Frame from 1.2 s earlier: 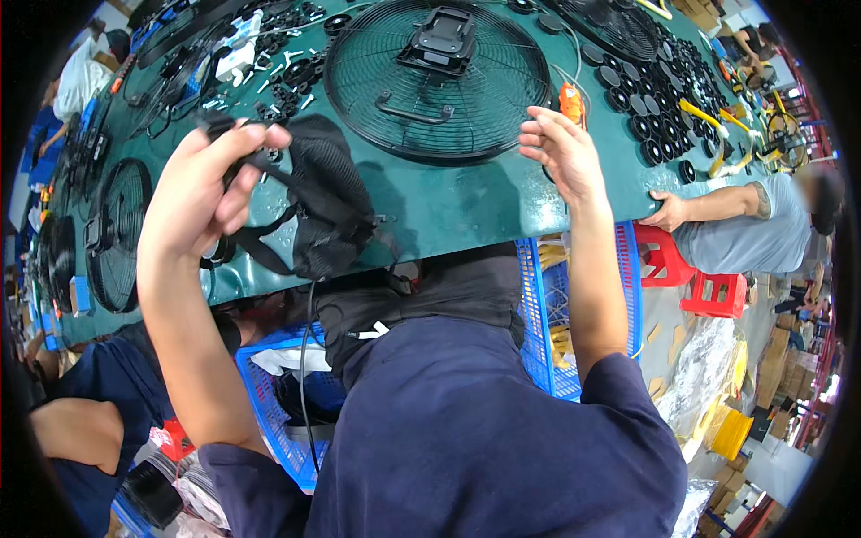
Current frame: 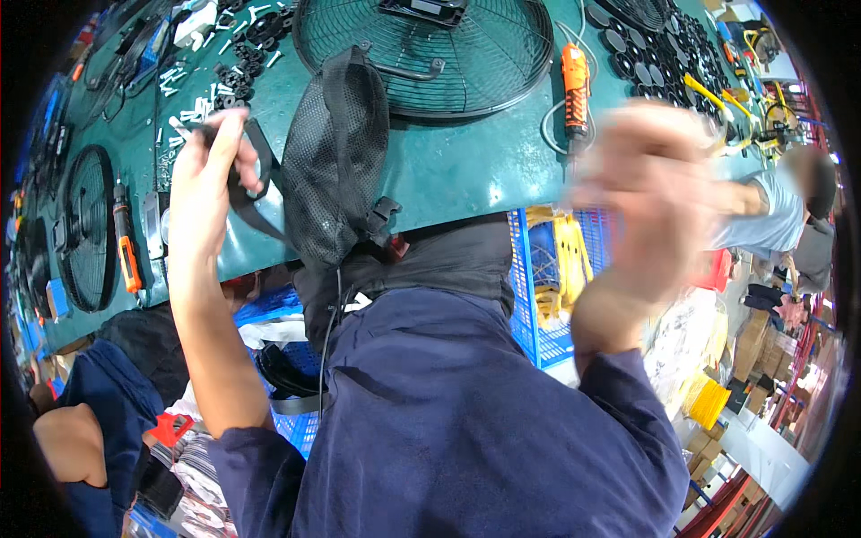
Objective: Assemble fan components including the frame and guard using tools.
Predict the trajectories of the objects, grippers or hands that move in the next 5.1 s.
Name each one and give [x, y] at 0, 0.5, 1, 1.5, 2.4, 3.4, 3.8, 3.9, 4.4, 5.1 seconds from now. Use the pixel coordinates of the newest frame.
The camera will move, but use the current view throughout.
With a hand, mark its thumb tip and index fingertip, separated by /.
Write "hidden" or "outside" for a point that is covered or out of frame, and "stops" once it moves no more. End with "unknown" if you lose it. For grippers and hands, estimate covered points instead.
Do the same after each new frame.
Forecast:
black mesh waist bag: [336, 161] [327, 161] [328, 156] [272, 163] [273, 164] [274, 161] [274, 165] stops
left hand: [230, 116]/[245, 114] [247, 222]/[199, 199] [308, 250]/[290, 216] [234, 216]/[249, 207] [266, 252]/[252, 242] [243, 201]/[231, 192] [234, 165]/[233, 170] [236, 167]/[235, 171] [244, 178]/[242, 174] [246, 190]/[244, 182]
right hand: [663, 173]/[597, 111] [358, 213]/[369, 161] [411, 124]/[407, 118] [392, 84]/[390, 76] [288, 217]/[294, 208] [307, 166]/[302, 150] [307, 149]/[273, 126] [313, 145]/[276, 128] [303, 143]/[273, 141] [300, 156]/[283, 142]

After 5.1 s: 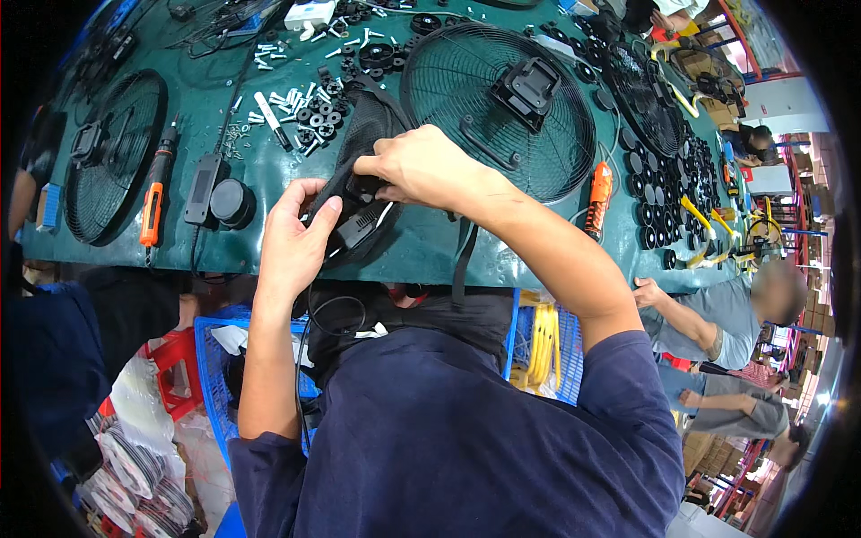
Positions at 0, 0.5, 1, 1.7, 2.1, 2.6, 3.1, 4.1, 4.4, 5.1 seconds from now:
small black rectangular device: hidden hidden [369, 183] [398, 131] [447, 126] [408, 115] [386, 103] [553, 124] [770, 299] hidden
left hand: [337, 197]/[332, 188] [333, 193]/[332, 186] [324, 187]/[330, 178] [331, 190]/[332, 175] [368, 163]/[368, 145] [367, 157]/[369, 155] [346, 238]/[345, 232] [247, 279]/[239, 246] unknown
right hand: [386, 188]/[376, 169] [382, 189]/[366, 173] [387, 192]/[361, 169] [401, 155]/[382, 88] [426, 105]/[416, 95] [383, 119]/[393, 116] [379, 121]/[393, 96] [516, 163]/[514, 101] [704, 272]/[717, 206] [342, 257]/[318, 236]

